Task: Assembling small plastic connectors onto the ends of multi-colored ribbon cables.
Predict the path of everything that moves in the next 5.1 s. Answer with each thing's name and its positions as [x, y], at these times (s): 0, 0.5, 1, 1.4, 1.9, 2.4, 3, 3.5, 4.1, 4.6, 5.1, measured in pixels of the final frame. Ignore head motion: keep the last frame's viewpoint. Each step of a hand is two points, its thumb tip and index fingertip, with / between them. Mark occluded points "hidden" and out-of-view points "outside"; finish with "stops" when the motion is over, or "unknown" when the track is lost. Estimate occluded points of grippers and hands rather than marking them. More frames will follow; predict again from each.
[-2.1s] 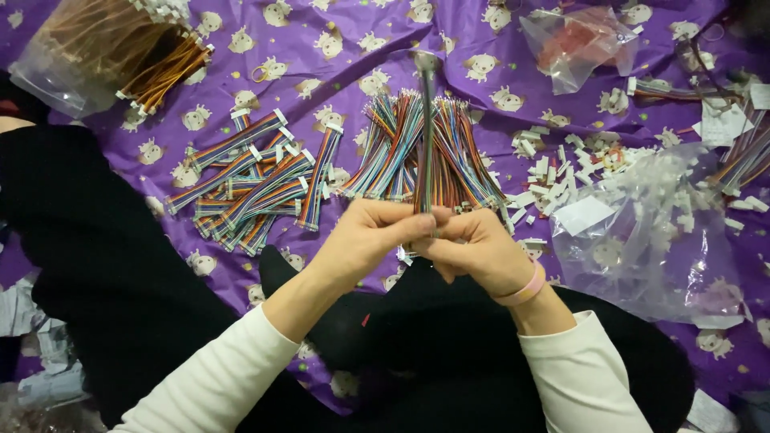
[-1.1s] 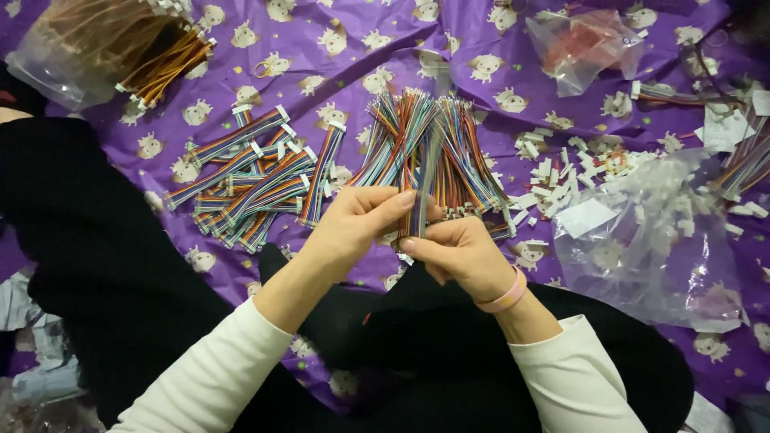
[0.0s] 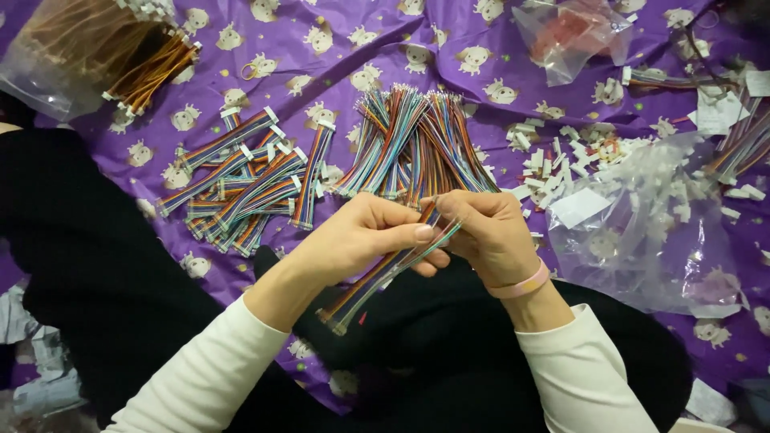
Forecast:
multi-colored ribbon cable: [389, 267] [381, 258] [367, 253] [363, 251] [361, 253] [353, 251] [351, 248] [350, 246] [341, 247] [340, 248] [366, 238]
white plastic connector: hidden hidden [435, 212] hidden hidden hidden [420, 219] [421, 218] [412, 220] stops
left hand: [427, 233]/[442, 238] [423, 218]/[433, 215] [407, 226]/[418, 226] [403, 222]/[414, 222] [401, 224]/[413, 223] [398, 232]/[408, 230] [395, 237]/[400, 239] [397, 234]/[403, 235] [387, 233]/[394, 240] [385, 236]/[389, 247] [382, 225]/[387, 236]
right hand: [439, 197]/[427, 200] [427, 182]/[416, 186] [439, 213]/[417, 177] [414, 204]/[409, 194] [415, 228]/[399, 208] [427, 224]/[415, 207] [428, 222]/[420, 209] [430, 218]/[421, 206] [421, 230]/[411, 211] [419, 230]/[412, 212] [412, 227]/[408, 210]

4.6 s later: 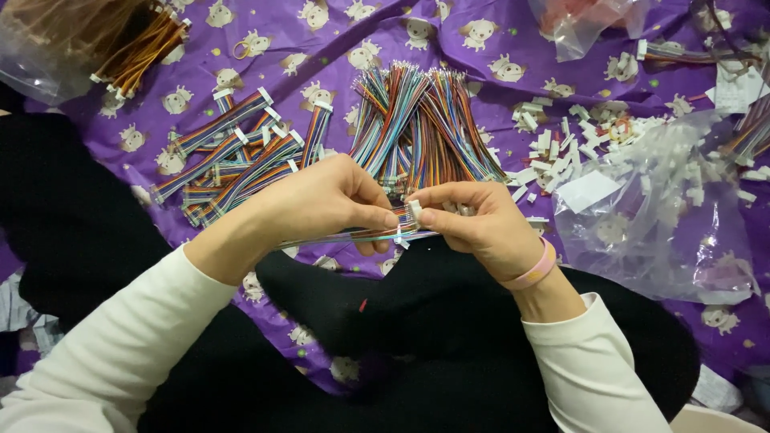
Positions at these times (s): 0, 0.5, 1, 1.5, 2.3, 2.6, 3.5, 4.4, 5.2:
multi-colored ribbon cable: [342, 236] [368, 225] [374, 223] [369, 216] [323, 215] [326, 212] [323, 204] [326, 198] [393, 171]
white plastic connector: [415, 210] [415, 210] [414, 201] [417, 200] [413, 205] [415, 197] [415, 200] [419, 194] [415, 79]
left hand: [388, 224]/[392, 235] [385, 212]/[390, 224] [390, 204]/[402, 226] [386, 196]/[392, 214] [391, 202]/[386, 226] [385, 208]/[390, 229] [393, 201]/[392, 221] [401, 194]/[405, 201] [403, 150]/[408, 147]
right hand: [423, 218]/[416, 199] [417, 215]/[413, 197] [416, 203]/[413, 190] [416, 203]/[413, 190] [414, 211]/[411, 198] [417, 202]/[414, 187] [414, 203]/[413, 193] [419, 197]/[421, 184] [393, 225]/[395, 219]

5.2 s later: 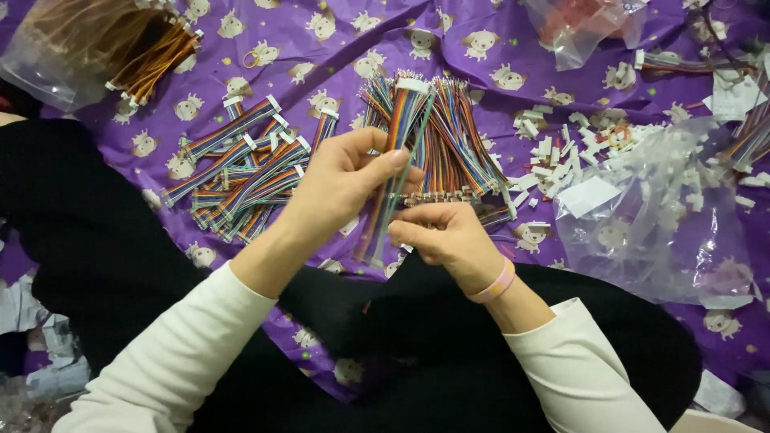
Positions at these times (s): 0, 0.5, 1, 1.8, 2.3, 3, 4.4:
multi-colored ribbon cable: [392, 174] [394, 159] [423, 177] [412, 191] [384, 192] [353, 204] [345, 202]
white plastic connector: [413, 85] [411, 70] [473, 101] [442, 166] [425, 175] [423, 188] [421, 200]
left hand: [402, 154]/[407, 151] [404, 169]/[403, 166] [389, 242]/[391, 245] [412, 201]/[423, 198] [409, 205]/[416, 204] [405, 213]/[418, 213] [389, 219]/[391, 228]
right hand: [392, 228]/[394, 222] [398, 219]/[398, 215] [436, 182]/[438, 187] [439, 172]/[434, 174] [447, 164]/[438, 165] [429, 196]/[426, 193] [427, 208]/[418, 194]

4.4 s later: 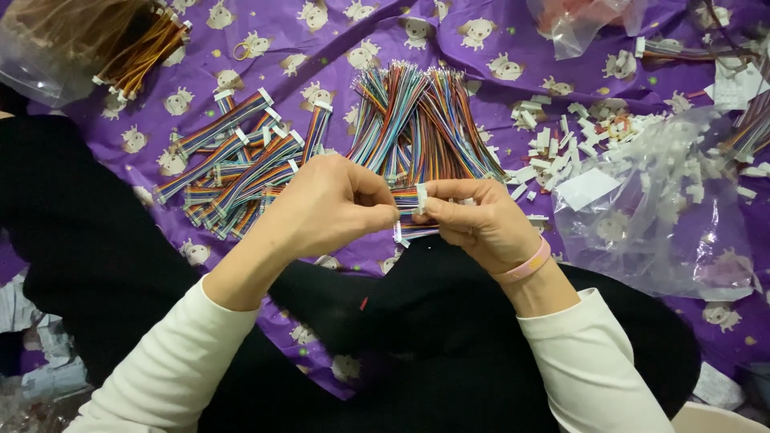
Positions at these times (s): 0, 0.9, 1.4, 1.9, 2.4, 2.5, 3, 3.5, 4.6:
multi-colored ribbon cable: [343, 202] [337, 190] [345, 175] [345, 180] [218, 148] stops
white plastic connector: [421, 198] [418, 189] [425, 181] [419, 188] [250, 115] [251, 116] [258, 119] stops
multi-colored ribbon cable: hidden hidden hidden hidden [458, 137] [458, 137] [455, 134] [429, 146] [428, 136]
left hand: [388, 217]/[390, 225] [387, 207]/[399, 208] [394, 197]/[401, 199] [395, 201]/[401, 203] [232, 142]/[234, 138] [277, 139]/[275, 131] [432, 188]/[429, 186] [439, 185]/[440, 190] [431, 201]/[444, 194]
right hand: [427, 205]/[417, 191] [414, 197]/[413, 183] [420, 187]/[420, 173] [417, 193]/[417, 182] [507, 135]/[491, 140] [489, 143]/[487, 143] [472, 179]/[491, 184] [435, 224]/[455, 250] [425, 221]/[432, 260]

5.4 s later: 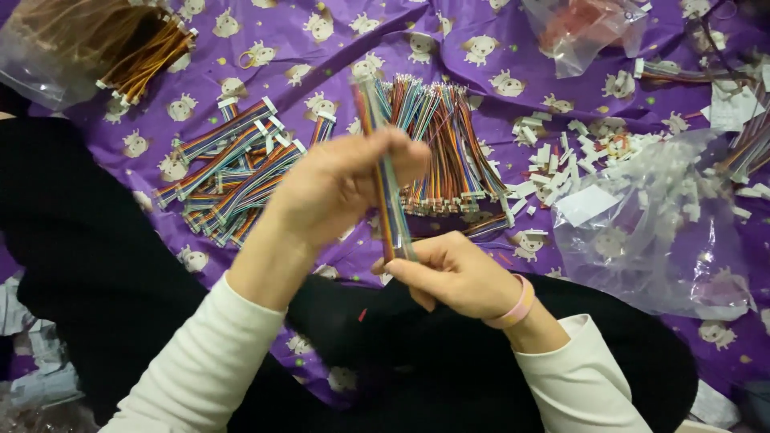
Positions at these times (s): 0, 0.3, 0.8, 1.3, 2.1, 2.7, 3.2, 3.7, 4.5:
multi-colored ribbon cable: [384, 172] [387, 223] [399, 270] [395, 282] [385, 271] [388, 270] [377, 263] [373, 255] [375, 261]
left hand: [376, 130]/[400, 138] [421, 175]/[433, 187] [438, 233]/[451, 236] [436, 247]/[451, 249] [433, 234]/[446, 232] [434, 226]/[443, 219] [427, 222]/[438, 218] [425, 231]/[431, 224] [423, 227]/[431, 222]
right hand: [385, 269]/[419, 313] [438, 226]/[431, 247] [451, 201]/[449, 217] [439, 198]/[440, 227] [444, 191]/[442, 212] [442, 191]/[439, 206] [444, 192]/[435, 207] [440, 192]/[430, 203] [437, 189]/[434, 214]

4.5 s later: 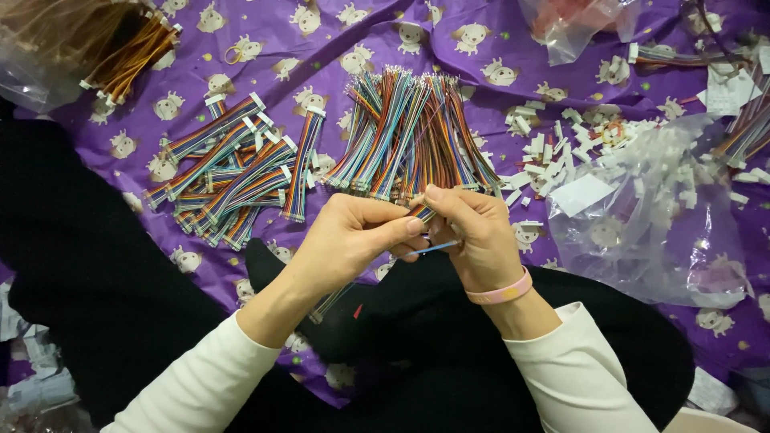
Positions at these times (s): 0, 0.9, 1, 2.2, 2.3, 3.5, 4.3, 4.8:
multi-colored ribbon cable: [367, 259] [354, 248] [353, 249] [348, 244] [350, 244] [337, 240] [367, 230] [359, 222]
white plastic connector: hidden [431, 197] [427, 204] hidden hidden [415, 216] stops
handful of white connectors: hidden hidden hidden hidden hidden [453, 241] [454, 225] [456, 223]
left hand: [416, 222]/[425, 217] [401, 213]/[411, 214] [398, 217]/[409, 220] [397, 232]/[413, 227] [398, 234]/[414, 230] [391, 236]/[394, 245] [390, 231]/[391, 241] [381, 219]/[387, 236]
right hand: [430, 183]/[427, 209] [426, 207]/[416, 181] [426, 210]/[414, 188] [415, 231]/[402, 206] [417, 236]/[405, 218] [428, 219]/[414, 206] [410, 226]/[407, 213] [410, 221]/[409, 209]

